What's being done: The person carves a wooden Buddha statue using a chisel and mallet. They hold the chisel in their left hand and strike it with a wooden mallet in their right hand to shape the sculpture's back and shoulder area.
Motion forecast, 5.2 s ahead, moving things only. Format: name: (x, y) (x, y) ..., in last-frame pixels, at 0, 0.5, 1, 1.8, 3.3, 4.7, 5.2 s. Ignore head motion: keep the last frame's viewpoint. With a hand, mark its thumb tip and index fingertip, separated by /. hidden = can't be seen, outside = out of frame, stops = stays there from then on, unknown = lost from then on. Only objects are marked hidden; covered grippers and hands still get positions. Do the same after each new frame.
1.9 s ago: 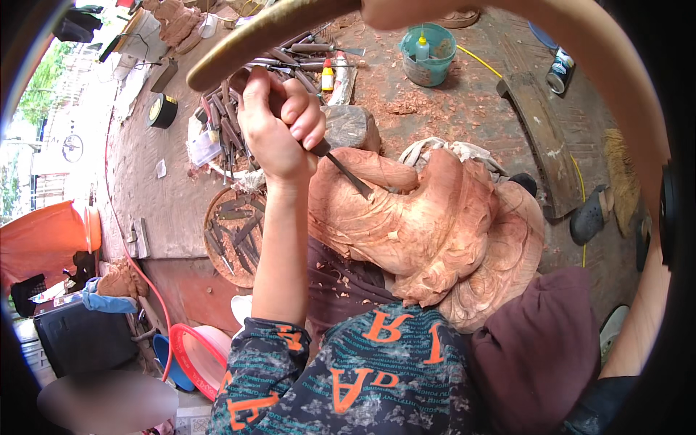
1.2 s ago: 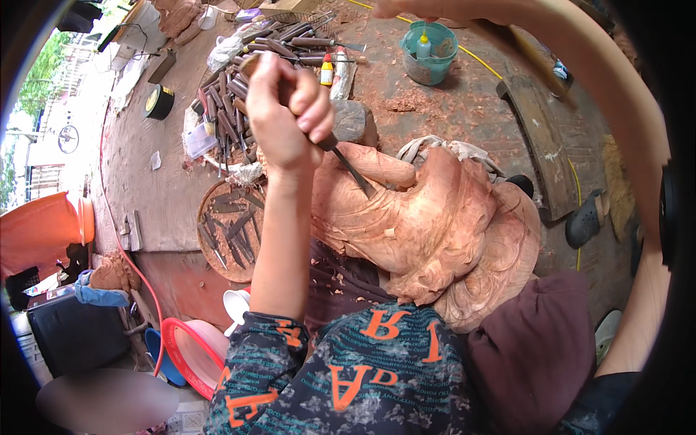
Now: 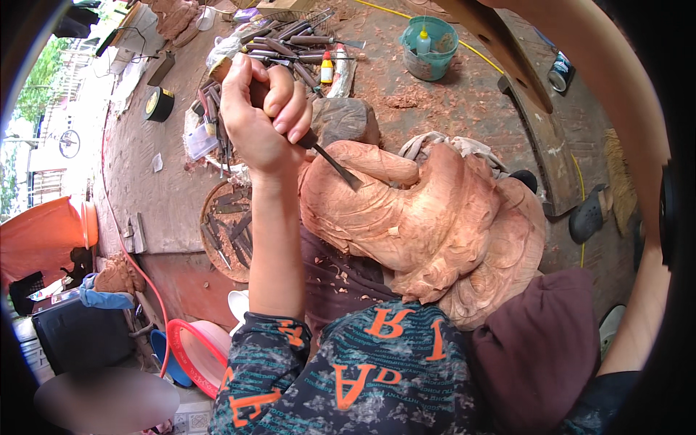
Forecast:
flat yellowish wooden mallet with holes: (470, 15) (489, 14) (495, 27) (538, 36) outside (496, 32) (509, 37)
wood-handled chisel with wide dark blade: (298, 132) (309, 129) (311, 133) (295, 127) (315, 126) (315, 122) (323, 122)
left hand: (235, 59)/(257, 76) (256, 53)/(275, 76) (259, 57)/(278, 80) (221, 64)/(250, 73) (262, 53)/(280, 81) (264, 42)/(277, 61) (284, 38)/(288, 55)
right hand: outside outside outside outside (438, 7)/outside (447, 2)/outside outside

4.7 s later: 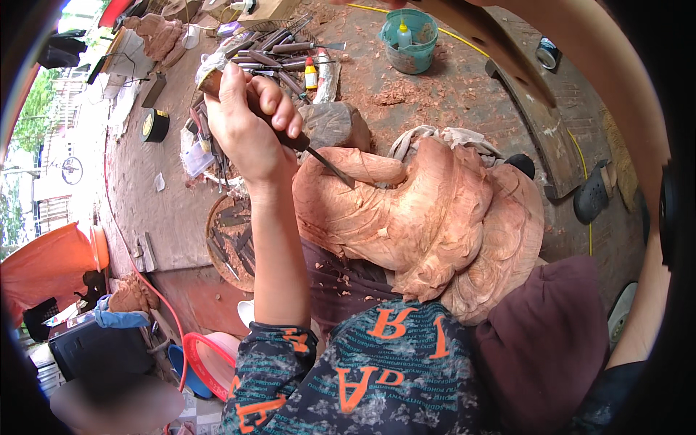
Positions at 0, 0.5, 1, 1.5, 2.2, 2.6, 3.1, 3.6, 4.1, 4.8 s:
flat yellowish wooden mallet with holes: (457, 13) (472, 16) (274, 7) (467, 21) (453, 17) (420, 78) (382, 148) (434, 245) (441, 242) (439, 148)
wood-handled chisel with wide dark blade: (289, 135) (297, 134) (302, 135) (292, 147) (292, 138) (310, 131) (233, 121) (271, 109) hidden hidden
left hand: (229, 65)/(245, 80) (247, 58)/(255, 73) (251, 61)/(261, 79) (209, 72)/(238, 85) (236, 63)/(250, 87) (256, 53)/(269, 76) (195, 84)/(201, 90) (272, 97)/(261, 84) (319, 56)/(317, 38) (543, 243)/(545, 197)
right hand: outside outside outside outside outside outside (418, 147)/(360, 115) (407, 275)/(377, 271) (411, 273)/(378, 269) (415, 261)/(383, 254)

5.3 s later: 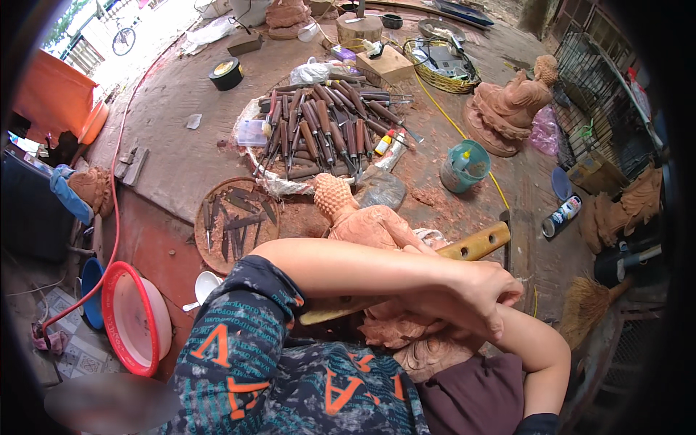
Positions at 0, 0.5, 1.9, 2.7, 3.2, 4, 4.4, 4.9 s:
flat yellowish wooden mallet with holes: (451, 254) (404, 279) (468, 211) (479, 124) (512, 180) (476, 135) (499, 168) (489, 147)
wood-handled chisel with thin flared blade: hidden (292, 132) (389, 213) (381, 187) (378, 191) (377, 205) (376, 206) (384, 204)
left hand: (491, 328)/(493, 304) (311, 140)/(298, 131) (324, 176)/(362, 166) (369, 114)/(383, 140) (357, 122)/(373, 146) (348, 142)/(367, 162) (319, 145)/(351, 163) (368, 140)/(372, 152)
right hand: (400, 309)/(382, 285) (399, 286)/(386, 258) (460, 236)/(475, 203) (496, 149)/(486, 127) (494, 156)/(479, 128) (498, 174)/(482, 133) (501, 191)/(487, 143) (499, 190)/(487, 145)

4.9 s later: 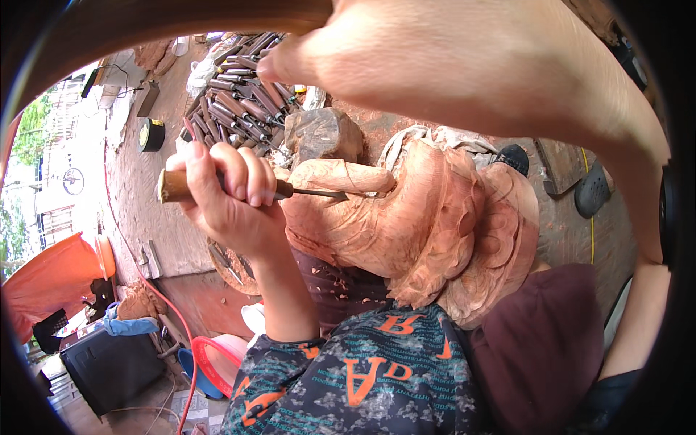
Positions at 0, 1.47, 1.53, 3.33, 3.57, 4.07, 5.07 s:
flat yellowish wooden mallet with holes: (294, 11) (307, 90) (314, 35) (369, 132) (423, 151) (460, 168) (461, 168)
wood-handled chisel with thin flared blade: (270, 189) (295, 212) (297, 228) (314, 210) (269, 222) (253, 227) (263, 232)
left hand: (189, 153)/(202, 159) (206, 220)/(237, 215) (181, 258)/(204, 230) (224, 200)/(249, 196) (194, 211)/(217, 214) (158, 255)/(171, 213) (175, 289)/(202, 237)
right hand: (381, 51)/(300, 9) (395, 75)/(311, 36) (395, 71)/(309, 36) (418, 99)/(316, 74) (461, 160)/(406, 102) (477, 171)/(461, 129) (474, 175)/(459, 131)

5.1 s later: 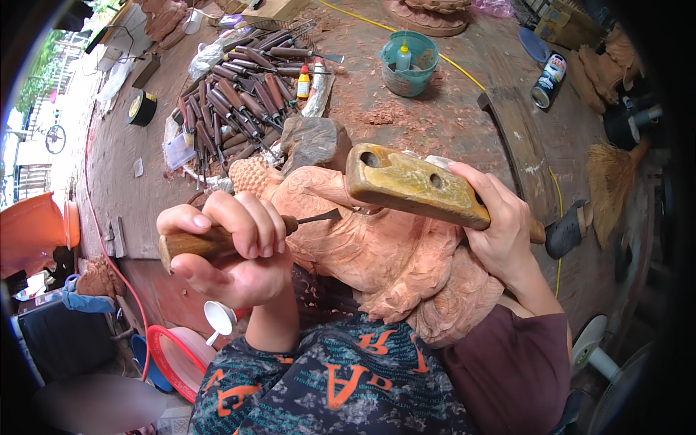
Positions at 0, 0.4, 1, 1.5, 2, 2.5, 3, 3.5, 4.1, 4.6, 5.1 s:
flat yellowish wooden mallet with holes: (451, 198) (448, 199) (455, 191) (432, 33) (449, 38) (464, 46) (397, 32) (334, 29) (378, 29) (444, 55) (387, 27)
wood-handled chisel with thin flared blade: (270, 228) (237, 224) (230, 200) (254, 175) (262, 170) (266, 172) (274, 169) (287, 165) (294, 151) (298, 147) (303, 152)
left hand: (166, 275)/(205, 223) (130, 252)/(151, 203) (141, 215)/(154, 157) (190, 115)/(210, 113) (210, 97)/(225, 111) (218, 97)/(233, 114) (225, 91)/(238, 111) (242, 87)/(249, 103) (244, 75)/(260, 77) (275, 59)/(275, 75) (277, 65)/(278, 79)
right hand: (462, 207)/(457, 164) (463, 208)/(456, 167) (465, 204)/(461, 164) (400, 72)/(381, 34) (332, 15)/outside (349, 17)/outside (362, 19)/(302, 5) (391, 36)/(329, 9) (403, 61)/(353, 34) (388, 30)/outside (427, 42)/(378, 15)

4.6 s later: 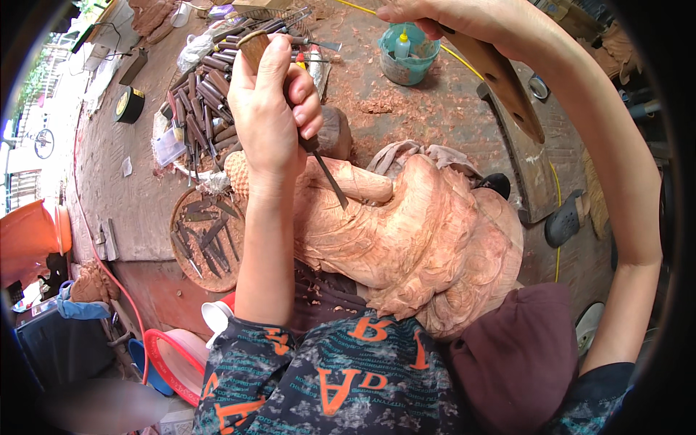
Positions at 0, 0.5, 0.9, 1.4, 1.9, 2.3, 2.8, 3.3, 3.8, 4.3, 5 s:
flat yellowish wooden mallet with holes: (462, 41) (407, 8) (411, 12) (533, 67) (371, 13) (513, 73) (332, 11) (367, 17) (444, 33) (435, 44) (440, 168)
wood-handled chisel with thin flared blade: (304, 135) (309, 140) (291, 142) (313, 137) (282, 150) (274, 162) (265, 169) (267, 159) (270, 150) (314, 140) (241, 191)
left hand: (280, 39)/(279, 57) (282, 45)/(282, 61) (244, 59)/(251, 52) (293, 46)/(289, 42) (236, 72)/(241, 74) (181, 96)/(217, 62) (175, 114)/(212, 75) unknown
right hand: (409, 11)/outside (452, 26)/outside (421, 37)/outside (448, 13)/outside (410, 27)/(361, 10) (406, 28)/outside (400, 9)/outside (431, 8)/outside (422, 36)/outside (455, 61)/(405, 16) (456, 176)/(440, 133)

